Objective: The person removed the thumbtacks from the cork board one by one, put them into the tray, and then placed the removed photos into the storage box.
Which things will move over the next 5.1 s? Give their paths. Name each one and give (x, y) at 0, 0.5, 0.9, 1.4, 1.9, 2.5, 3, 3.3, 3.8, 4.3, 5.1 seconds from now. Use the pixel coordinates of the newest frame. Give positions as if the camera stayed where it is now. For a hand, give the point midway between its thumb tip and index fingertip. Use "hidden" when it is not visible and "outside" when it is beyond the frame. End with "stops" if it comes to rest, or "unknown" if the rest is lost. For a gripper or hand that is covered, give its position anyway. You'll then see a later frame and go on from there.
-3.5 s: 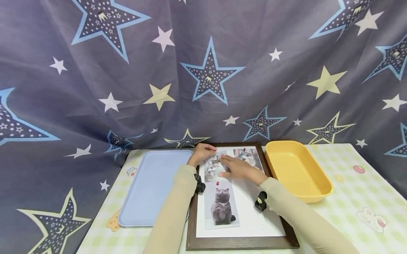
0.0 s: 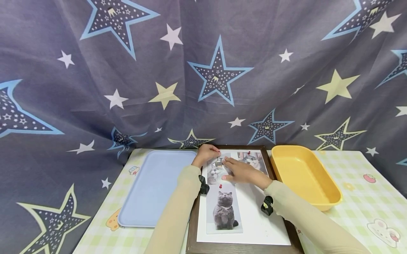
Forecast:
red thumbtack: (219, 152) (220, 152) (219, 152) (219, 152) (219, 152) (218, 151) (218, 150) (219, 149) (216, 140) (206, 133) (184, 133)
left hand: (214, 153) (214, 153) (214, 152) (214, 151) (214, 151) (214, 150) (213, 149) (214, 148) (211, 139) (201, 133) (180, 132)

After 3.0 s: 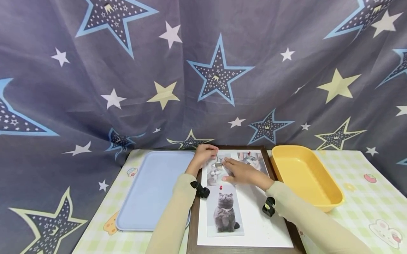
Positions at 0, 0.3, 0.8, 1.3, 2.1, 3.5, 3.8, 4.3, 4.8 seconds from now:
red thumbtack: (218, 150) (219, 149) (216, 140) (206, 133) (183, 133) (175, 149) (176, 153) (177, 158) (177, 161)
left hand: (213, 150) (214, 149) (211, 140) (201, 133) (179, 133) (170, 149) (171, 153) (172, 159) (172, 160)

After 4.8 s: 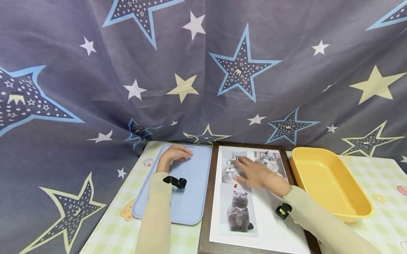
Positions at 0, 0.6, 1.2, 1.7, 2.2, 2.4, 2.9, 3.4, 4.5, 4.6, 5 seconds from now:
left hand: (187, 155) (187, 154) (187, 155) (188, 154) (188, 154) (188, 154) (187, 153) (196, 144) (216, 151) stops

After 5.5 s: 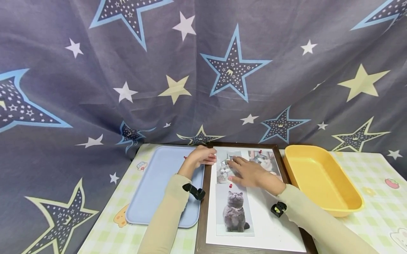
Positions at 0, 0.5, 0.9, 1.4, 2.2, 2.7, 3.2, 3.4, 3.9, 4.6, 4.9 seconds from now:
photo of a white cat: (229, 167) (229, 167) (229, 167) (229, 167) (230, 167) (230, 166) (231, 166) (231, 166) (231, 165) (229, 158) (235, 150)
left hand: (210, 153) (211, 155) (212, 155) (214, 157) (214, 158) (214, 158) (213, 157) (213, 157) (214, 155) (213, 146) (217, 140)

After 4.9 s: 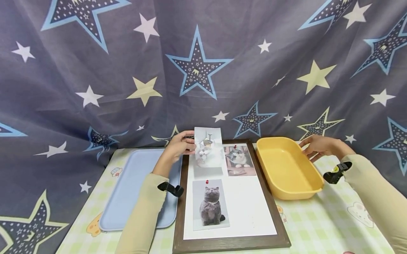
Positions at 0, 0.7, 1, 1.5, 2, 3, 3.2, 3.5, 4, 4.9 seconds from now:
photo of a white cat: (209, 147) (227, 141) (240, 138) (261, 142) (272, 149) (279, 156) (279, 156) (280, 157) (279, 160) (282, 163)
left hand: (192, 139) (210, 132) (222, 129) (242, 131) (253, 140) (262, 149) (262, 150) (262, 150) (260, 151) (264, 147)

